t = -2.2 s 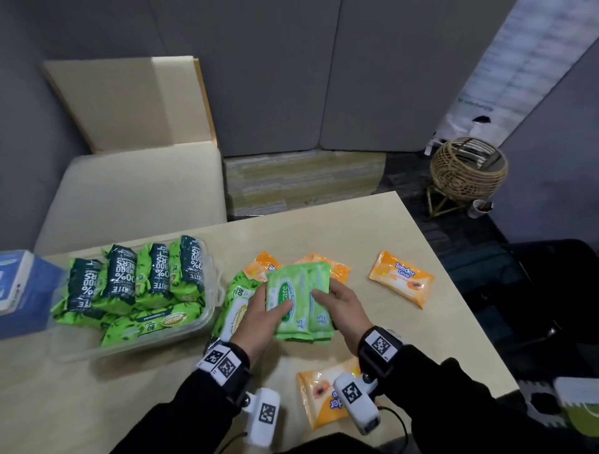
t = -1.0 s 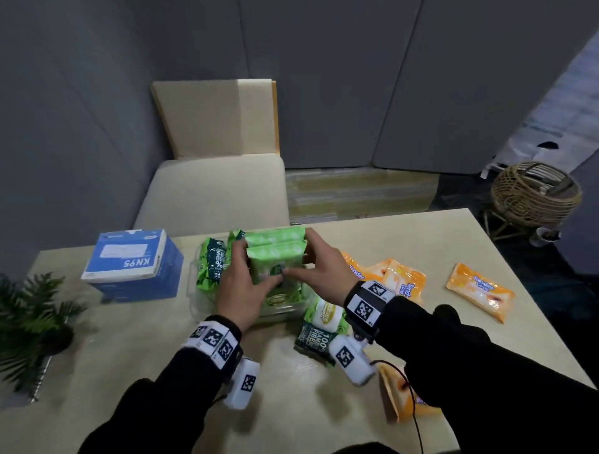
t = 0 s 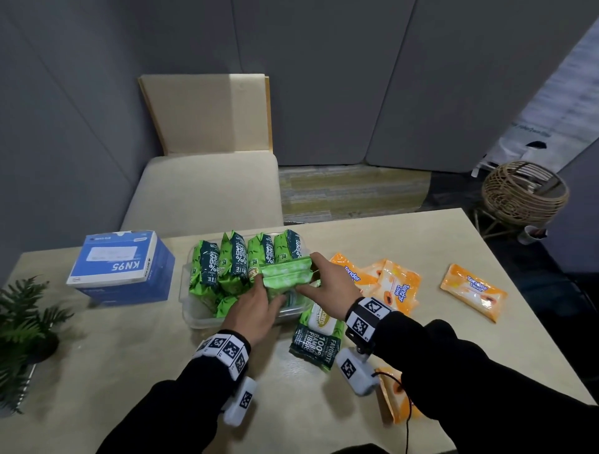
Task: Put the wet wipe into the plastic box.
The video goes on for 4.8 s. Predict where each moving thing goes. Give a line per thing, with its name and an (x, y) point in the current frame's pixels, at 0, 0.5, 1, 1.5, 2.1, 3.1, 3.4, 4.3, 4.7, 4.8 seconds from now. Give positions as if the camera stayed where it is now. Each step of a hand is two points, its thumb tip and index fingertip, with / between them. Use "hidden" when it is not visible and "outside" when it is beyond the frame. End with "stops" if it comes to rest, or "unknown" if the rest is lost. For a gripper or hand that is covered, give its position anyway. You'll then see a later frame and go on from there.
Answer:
orange wet wipe pack: (348, 271) (348, 271) (348, 271) (348, 271) (342, 274) (393, 287) (390, 287) (380, 296) (397, 296) (390, 295)
pair of orange wet wipe packs: (396, 286) (396, 286) (396, 286) (396, 286) (395, 291) (436, 300) (444, 310) (413, 303) (416, 299) (408, 298)
left hand: (284, 291)/(259, 270) (279, 298)/(270, 300) (273, 295)/(262, 277) (338, 251)/(353, 242) (369, 316)/(356, 294) (385, 282)/(369, 259) (380, 286)/(371, 280) (376, 302)/(368, 296) (403, 299)/(383, 296) (399, 298)/(383, 293)
right hand: (295, 287)/(307, 269) (295, 288)/(300, 269) (304, 286)/(310, 268) (368, 283)/(369, 276) (402, 296)/(416, 295) (451, 302)/(443, 295) (458, 314)/(451, 304) (424, 305)/(414, 298) (416, 298)/(407, 292) (419, 284)/(410, 287)

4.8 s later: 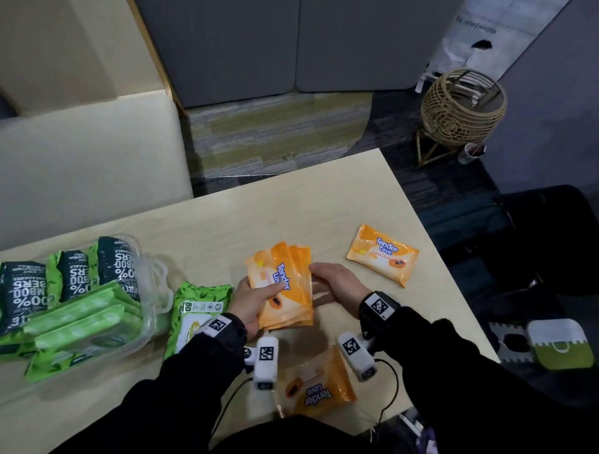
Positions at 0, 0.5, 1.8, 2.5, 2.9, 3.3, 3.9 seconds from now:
orange wet wipe pack: (279, 286) (276, 292) (384, 349) (280, 333) (295, 300) (304, 311) (299, 312)
orange wet wipe pack: (383, 255) (363, 270) hidden hidden hidden hidden hidden
left hand: (287, 288)/(275, 280) (279, 297)/(274, 287) (302, 391)/(302, 352) (286, 347)/(267, 315) (284, 332)/(277, 286) (300, 336)/(285, 280) (276, 332)/(282, 291)
right hand: (309, 268)/(299, 274) (350, 268)/(358, 261) (379, 338)/(382, 334) (277, 328)/(281, 315) (296, 322)/(323, 265) (314, 331)/(310, 298) (307, 337)/(302, 296)

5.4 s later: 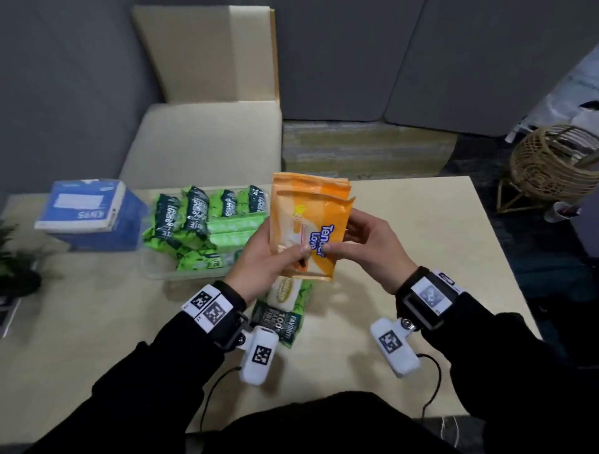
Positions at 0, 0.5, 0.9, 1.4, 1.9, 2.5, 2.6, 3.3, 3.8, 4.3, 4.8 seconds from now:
orange wet wipe pack: (310, 226) (163, 215) (196, 242) (195, 243) (189, 246) (222, 176) stops
large green Sanicare wipe pack: (284, 307) (284, 307) (284, 307) (284, 307) (284, 307) (284, 307) (284, 307) (284, 307) (284, 307) (284, 307) (325, 293)
clear plastic box of wipes: (206, 236) (206, 236) (206, 236) (206, 236) (206, 236) (205, 233) (201, 235) (207, 236) (218, 220) (225, 239) (225, 239)
left hand: (311, 246)/(303, 222) (165, 242)/(154, 213) (192, 264)/(179, 236) (191, 259)/(178, 244) (182, 266)/(172, 241) (152, 234)/(147, 232) (162, 239)/(167, 243) (161, 261)/(168, 257) (164, 217)/(170, 207) (231, 314)/(228, 322) (291, 298)/(288, 290)
right hand: (324, 249)/(327, 224) (175, 240)/(186, 202) (202, 266)/(217, 229) (205, 248)/(204, 226) (212, 217)/(226, 189) (245, 245)/(255, 241) (261, 235)/(261, 243) (294, 246)/(300, 248) (281, 212)/(289, 209) (316, 251)/(312, 252) (349, 279)/(358, 277)

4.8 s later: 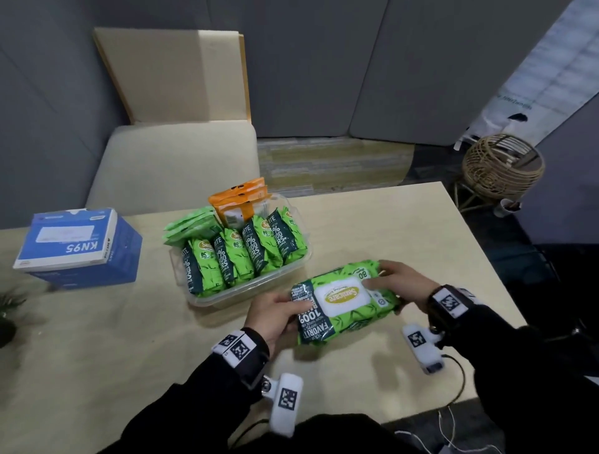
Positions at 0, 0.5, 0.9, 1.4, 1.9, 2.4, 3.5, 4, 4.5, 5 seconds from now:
large green Sanicare wipe pack: (343, 301) (237, 236) (244, 246) (328, 198) stops
clear plastic box of wipes: (241, 253) (241, 253) (241, 253) (241, 253) (262, 249) (323, 215) stops
blue KN95 mask box: (79, 247) (79, 247) (79, 247) (79, 247) (79, 247) (79, 247) (79, 247) (81, 247) (209, 232) (234, 232)
left hand: (310, 310)/(304, 303) (193, 231)/(179, 228) (236, 264)/(216, 231) (181, 261)/(165, 248) (199, 263)/(208, 260) (272, 222)/(276, 224) (142, 247)/(145, 243) (45, 257)/(25, 250) (171, 250)/(169, 233) (203, 248)/(200, 233)
right hand: (362, 284)/(366, 282) (266, 213)/(283, 225) (265, 238)/(264, 207) (300, 206)/(301, 197) (321, 235)/(322, 238) (373, 205)/(370, 207) (324, 264)/(317, 262) (111, 237)/(111, 240) (232, 246)/(232, 235) (261, 248)/(259, 240)

